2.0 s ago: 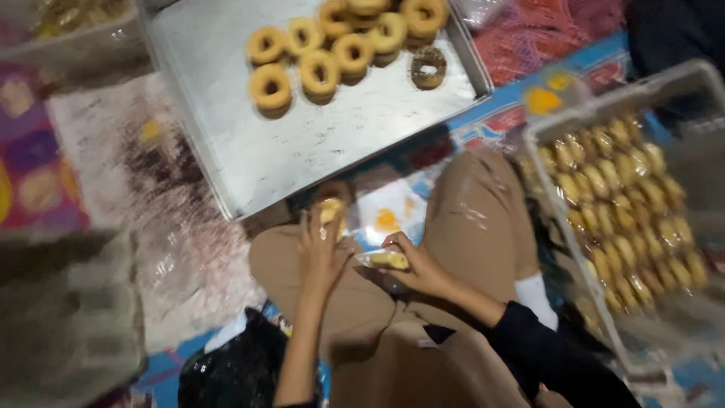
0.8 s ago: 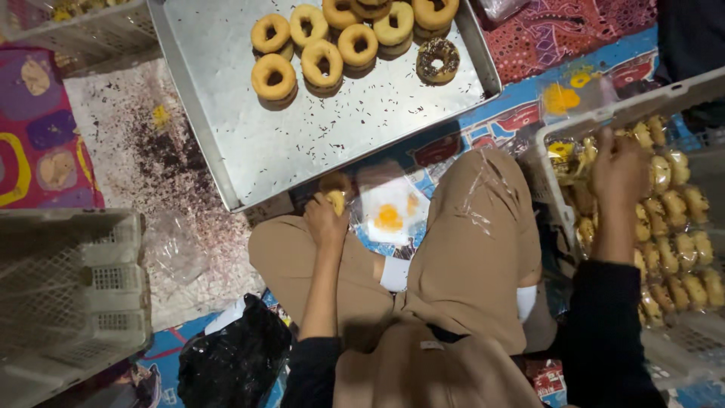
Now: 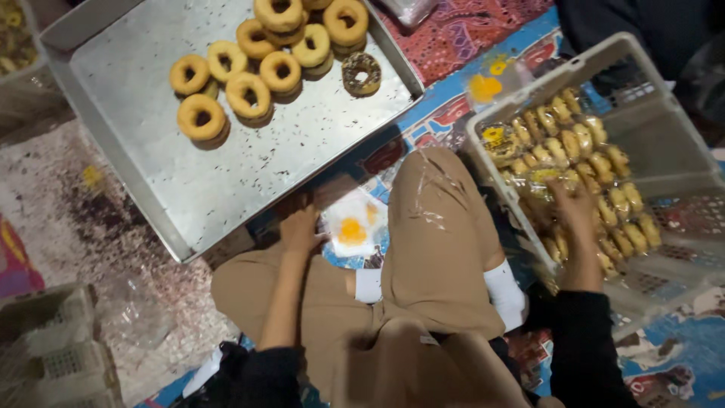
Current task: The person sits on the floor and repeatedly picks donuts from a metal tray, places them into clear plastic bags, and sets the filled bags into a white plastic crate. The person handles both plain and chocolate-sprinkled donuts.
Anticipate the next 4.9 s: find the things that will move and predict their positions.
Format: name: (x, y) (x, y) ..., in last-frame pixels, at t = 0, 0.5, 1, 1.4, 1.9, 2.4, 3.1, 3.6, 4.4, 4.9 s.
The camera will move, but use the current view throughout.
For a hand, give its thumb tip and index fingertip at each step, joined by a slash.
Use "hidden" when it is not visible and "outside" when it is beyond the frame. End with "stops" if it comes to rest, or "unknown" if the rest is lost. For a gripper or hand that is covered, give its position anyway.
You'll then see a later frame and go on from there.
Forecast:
bagged donut: (544, 185) (527, 171) (512, 171) stops
pair of bagged donuts: (297, 210) (296, 226) (370, 239) (573, 202) (526, 223) stops
chocolate-sprinkled donut: (361, 75) (361, 75) (361, 75) (361, 75) (361, 75) (361, 75) (361, 75) (361, 75) (336, 75) (255, 232)
clear plastic bag with yellow logo: (351, 228) (351, 228) (351, 228) (351, 228) (351, 228) (342, 213) (351, 213) (357, 220) (212, 229) (241, 230)
left hand: (324, 236)/(311, 214) (298, 236)/(298, 212) (380, 265)/(362, 204) (395, 242)/(413, 214) (290, 284)/(298, 273) (335, 220)/(313, 209) (346, 237)/(329, 218) (333, 205)/(329, 203) (164, 240)/(178, 222) (201, 248)/(194, 218)
right hand: (544, 178)/(550, 181) (521, 176)/(554, 155) (460, 253)/(487, 199) (543, 206)/(586, 185) (356, 217)/(351, 212) (338, 214)/(337, 208) (354, 194)/(355, 193) (354, 211)/(354, 211) (328, 91)/(344, 66) (257, 260)/(246, 219)

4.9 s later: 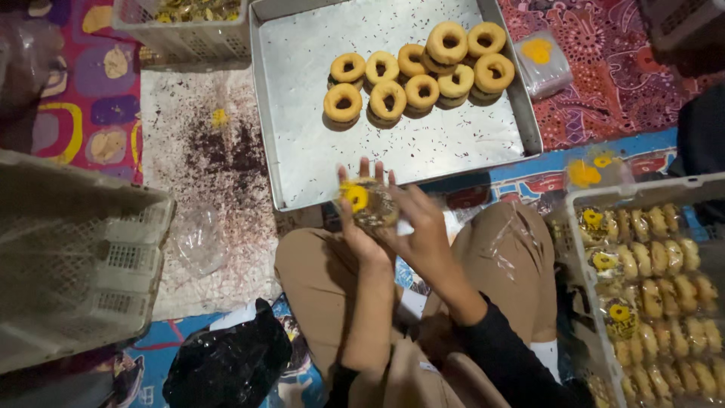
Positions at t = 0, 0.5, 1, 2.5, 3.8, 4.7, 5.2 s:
chocolate-sprinkled donut: (376, 207) (397, 271) (416, 256) (378, 221) stops
clear plastic bag with yellow logo: (365, 202) (397, 265) (416, 255) (373, 222) stops
donut with sprinkled side: (387, 100) (387, 100) (387, 100) (387, 100) (487, 225) (380, 233) (390, 239)
clear plastic bag with yellow logo: (431, 236) (431, 236) (431, 236) (457, 184) (398, 210) (368, 231) (394, 243)
left hand: (340, 199)/(338, 174) (390, 232)/(390, 219) (396, 270)/(396, 260) (441, 239)/(434, 210) (384, 207)/(399, 204) (382, 234)/(380, 198) (364, 246)/(361, 230)
right hand: (384, 228)/(393, 190) (408, 246)/(403, 230) (421, 262)/(426, 250) (454, 220)/(451, 195) (487, 243)/(545, 206) (416, 259)/(439, 221) (424, 263)/(416, 221)

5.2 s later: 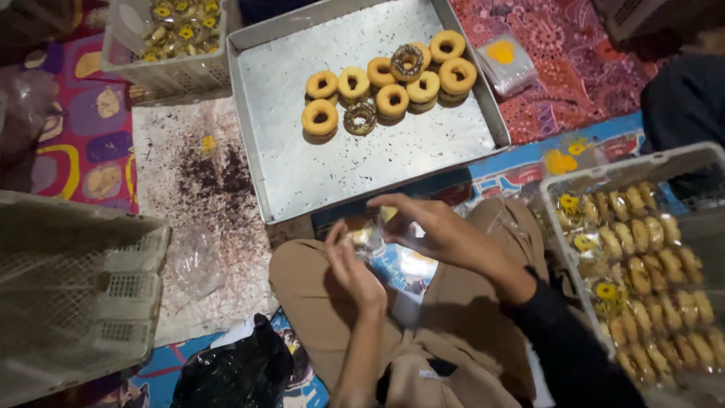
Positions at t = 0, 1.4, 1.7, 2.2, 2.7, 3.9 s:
donut with sprinkled side: (368, 232) (335, 275) (343, 246) (362, 240) (383, 233) (383, 233)
clear plastic bag with yellow logo: (369, 232) (337, 278) (344, 250) (362, 242) (383, 233) (383, 233)
clear plastic bag with yellow logo: (416, 237) (416, 237) (416, 237) (412, 242) (402, 263) (437, 170)
left hand: (345, 241)/(342, 227) (314, 280)/(312, 286) (326, 247)/(322, 250) (393, 220)/(401, 228) (384, 237)/(392, 246) (377, 212)/(359, 198)
right hand: (396, 245)/(383, 206) (356, 271)/(357, 275) (382, 239)/(375, 229) (406, 218)/(410, 203) (401, 261)/(401, 239) (401, 221)/(409, 172)

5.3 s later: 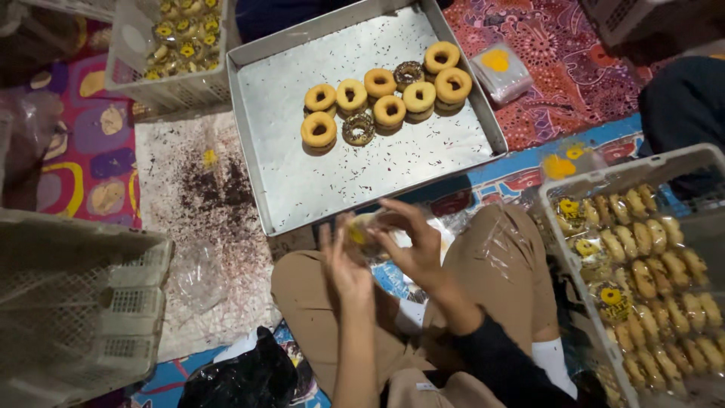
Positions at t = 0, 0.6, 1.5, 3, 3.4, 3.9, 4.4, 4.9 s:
chocolate-sprinkled donut: (368, 233) (381, 285) (325, 297) (636, 339) (619, 334) stops
clear plastic bag with yellow logo: (364, 233) (381, 284) (328, 303) (636, 339) (619, 334) stops
left hand: (342, 231)/(316, 219) (380, 281)/(370, 274) (315, 313)/(313, 317) (375, 271)/(390, 271) (350, 286)/(363, 285) (424, 268)/(427, 266) (407, 268)/(399, 245) (398, 250)/(398, 239)
right hand: (363, 240)/(367, 208) (390, 293)/(386, 281) (348, 298)/(350, 291) (640, 329)/(640, 327) (430, 248)/(425, 239) (419, 249)/(421, 244) (425, 246)/(420, 240) (421, 249)/(422, 247)

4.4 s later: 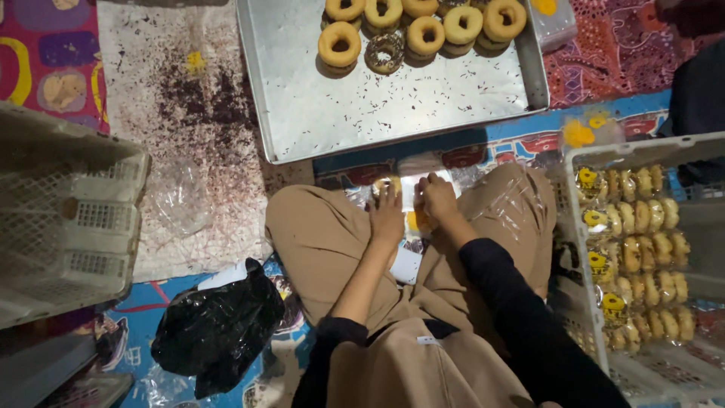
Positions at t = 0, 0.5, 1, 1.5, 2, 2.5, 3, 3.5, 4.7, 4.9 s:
donut with sprinkled side: (340, 44) (340, 44) (340, 44) (340, 44) (340, 44) (340, 44) (329, 37) (348, 163) (357, 177) (358, 198)
clear plastic bag with yellow logo: (417, 213) (422, 213) (425, 218) (430, 236) (416, 249) (438, 166) (237, 162) (335, 156) (362, 180) (357, 197)
left hand: (403, 215)/(398, 191) (399, 197)/(400, 185) (423, 196)/(436, 197) (417, 188)/(415, 214) (406, 201)/(417, 211) (446, 212)/(444, 183) (198, 162)/(208, 155) (294, 149)/(303, 125) (347, 176)/(352, 151) (318, 180)/(320, 158)
right hand: (425, 195)/(421, 187) (423, 197)/(424, 196) (452, 202)/(454, 199) (442, 208)/(455, 184) (420, 231)/(417, 212) (410, 220)/(411, 184) (313, 35)/(302, 20) (347, 180)/(381, 108) (382, 200)/(431, 157) (378, 223)/(364, 176)

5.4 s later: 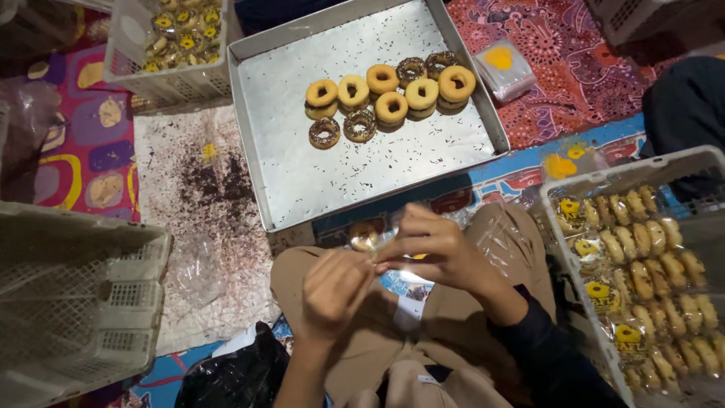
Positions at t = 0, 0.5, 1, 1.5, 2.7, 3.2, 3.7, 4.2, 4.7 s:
chocolate-sprinkled donut: (364, 236) (364, 236) (364, 236) (375, 240) (570, 298) (668, 382) (652, 376) (630, 368) (630, 368)
clear plastic bag with yellow logo: (364, 236) (364, 236) (364, 236) (377, 240) (573, 299) (668, 382) (652, 376) (630, 368) (630, 368)
donut with sprinkled side: (342, 265) (333, 284) (331, 287) (442, 250) (559, 301) hidden hidden hidden hidden
clear plastic bag with yellow logo: (379, 258) (336, 276) (334, 292) (440, 252) (553, 305) hidden hidden hidden hidden
left hand: (375, 268)/(367, 262) (309, 238)/(311, 230) (313, 297)/(312, 309) (382, 250)/(379, 235) (563, 320)/(559, 289) (437, 272)/(443, 264) (381, 272)/(386, 265) (359, 291)/(363, 284) (361, 298)/(364, 290)
right hand: (391, 273)/(384, 256) (424, 265)/(406, 232) (358, 301)/(364, 289) (442, 258)/(449, 234) (548, 317)/(582, 283) (642, 380)/(677, 366) (596, 307)/(620, 288) (488, 255)/(486, 248) (419, 250)/(420, 250)

